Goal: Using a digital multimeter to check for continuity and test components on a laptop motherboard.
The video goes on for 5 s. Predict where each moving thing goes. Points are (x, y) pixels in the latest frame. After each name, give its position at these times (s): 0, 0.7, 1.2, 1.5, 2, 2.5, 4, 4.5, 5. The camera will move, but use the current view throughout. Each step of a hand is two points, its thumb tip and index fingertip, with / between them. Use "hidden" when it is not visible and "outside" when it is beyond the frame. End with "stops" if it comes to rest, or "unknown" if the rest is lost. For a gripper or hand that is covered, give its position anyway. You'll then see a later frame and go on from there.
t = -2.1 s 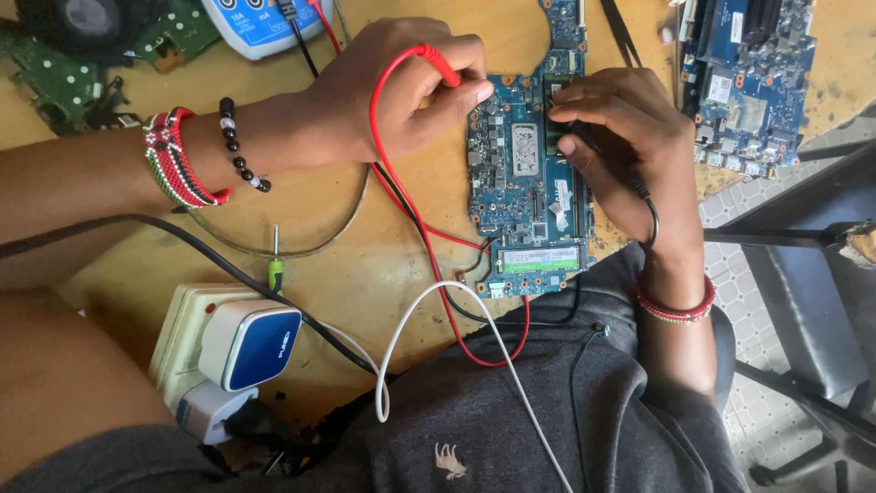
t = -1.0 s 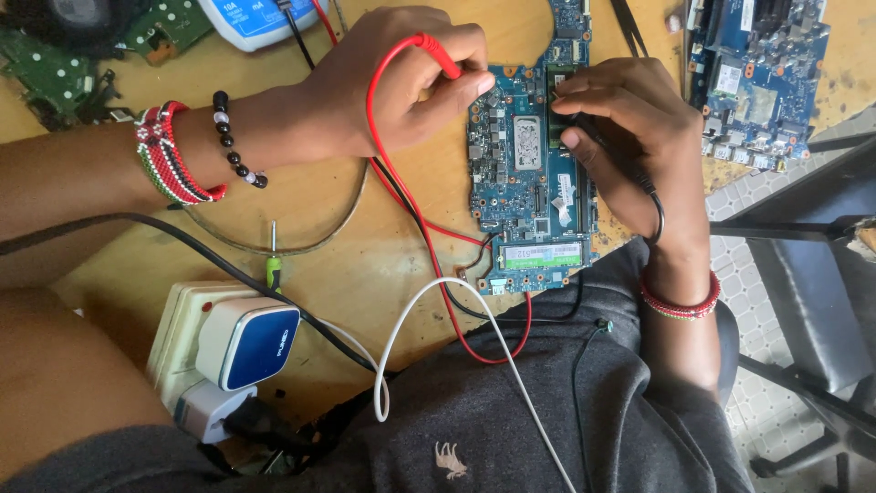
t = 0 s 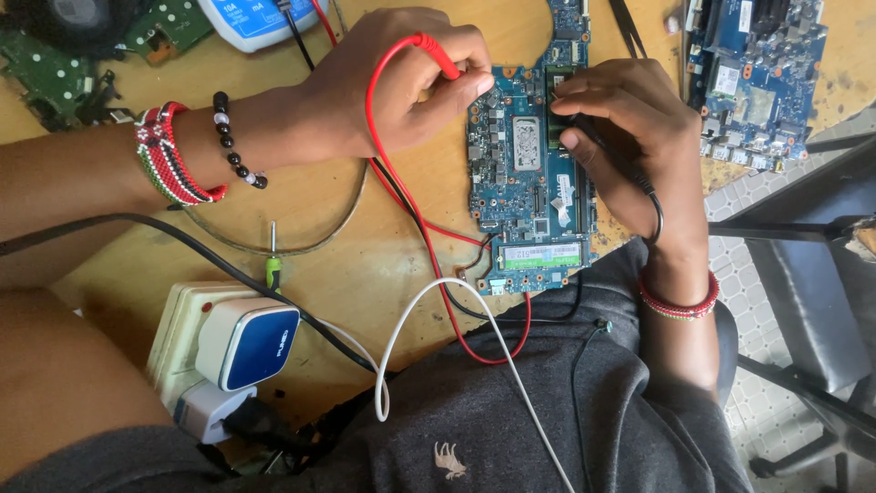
red multimeter probe: (439, 56) (430, 84) stops
left hand: (487, 77)/(466, 88) (485, 95)/(467, 101) stops

